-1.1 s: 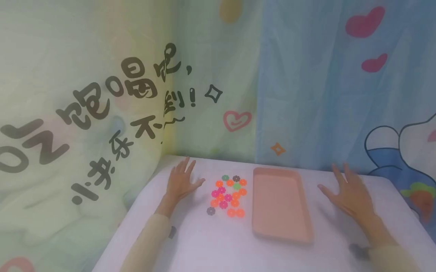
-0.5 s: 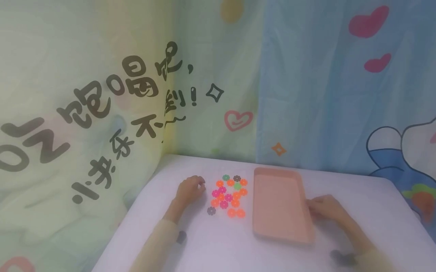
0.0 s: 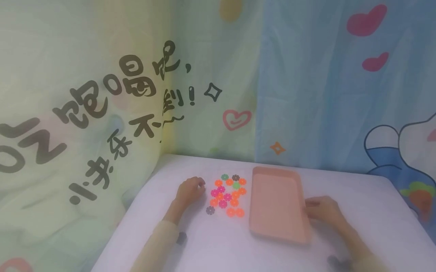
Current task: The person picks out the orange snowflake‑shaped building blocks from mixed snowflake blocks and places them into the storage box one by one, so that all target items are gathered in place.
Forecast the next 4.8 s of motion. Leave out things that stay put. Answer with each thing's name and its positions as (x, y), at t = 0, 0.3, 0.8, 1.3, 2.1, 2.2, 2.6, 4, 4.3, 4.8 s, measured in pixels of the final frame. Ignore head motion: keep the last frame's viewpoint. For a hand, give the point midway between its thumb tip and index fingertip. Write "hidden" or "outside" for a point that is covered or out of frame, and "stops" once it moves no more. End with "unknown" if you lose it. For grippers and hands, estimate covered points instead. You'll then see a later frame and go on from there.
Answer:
left hand: (210, 184) (211, 184) (214, 186) (218, 187) (215, 187) (215, 187) (216, 188) (225, 181) stops

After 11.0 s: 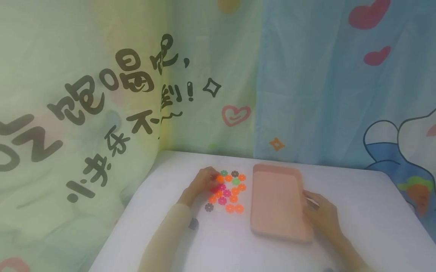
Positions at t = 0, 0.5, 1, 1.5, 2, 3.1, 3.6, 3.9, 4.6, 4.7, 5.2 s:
pink rectangular tray: (280, 202) (278, 203) (277, 204) (277, 205) (278, 205) (275, 209) stops
orange snowflake block: (220, 179) (231, 176) (244, 174) (262, 170) (272, 170) (281, 179) (285, 184) (285, 185) (287, 185) stops
left hand: (226, 178) (236, 176) (248, 175) (264, 171) (275, 169) (283, 181) (287, 182) stops
right hand: (307, 195) (306, 195) (305, 197) (304, 197) (305, 198) (302, 204) stops

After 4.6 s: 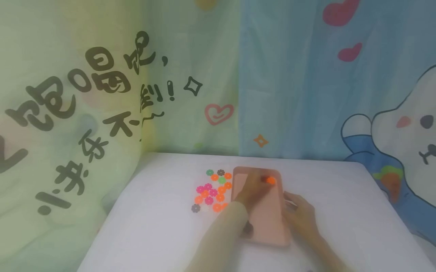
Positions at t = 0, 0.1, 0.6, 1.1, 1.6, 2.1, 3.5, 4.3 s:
left hand: (273, 177) (274, 177) (274, 178) (274, 178) (275, 178) (274, 177) (227, 167) (220, 175)

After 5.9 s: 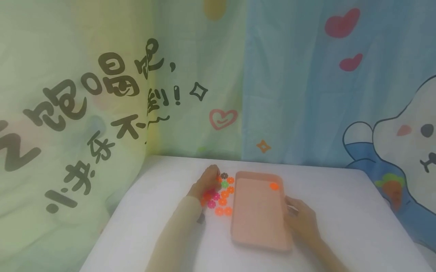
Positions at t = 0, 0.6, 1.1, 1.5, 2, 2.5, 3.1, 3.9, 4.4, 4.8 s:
orange snowflake block: (219, 181) (218, 180) (219, 179) (220, 178) (228, 171) (244, 167) (265, 170) (272, 184) (275, 192) (276, 193)
left hand: (224, 178) (224, 178) (226, 179) (226, 178) (234, 171) (249, 167) (272, 171) unknown

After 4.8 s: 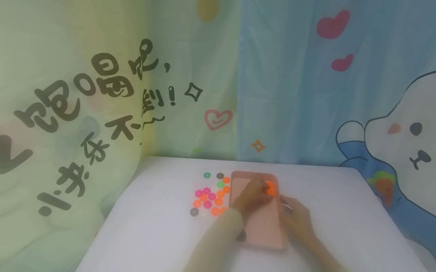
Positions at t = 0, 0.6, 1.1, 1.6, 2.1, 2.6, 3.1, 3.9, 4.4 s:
left hand: (274, 189) (272, 188) (272, 187) (273, 189) (274, 189) (274, 188) (273, 189) (273, 187) (270, 177)

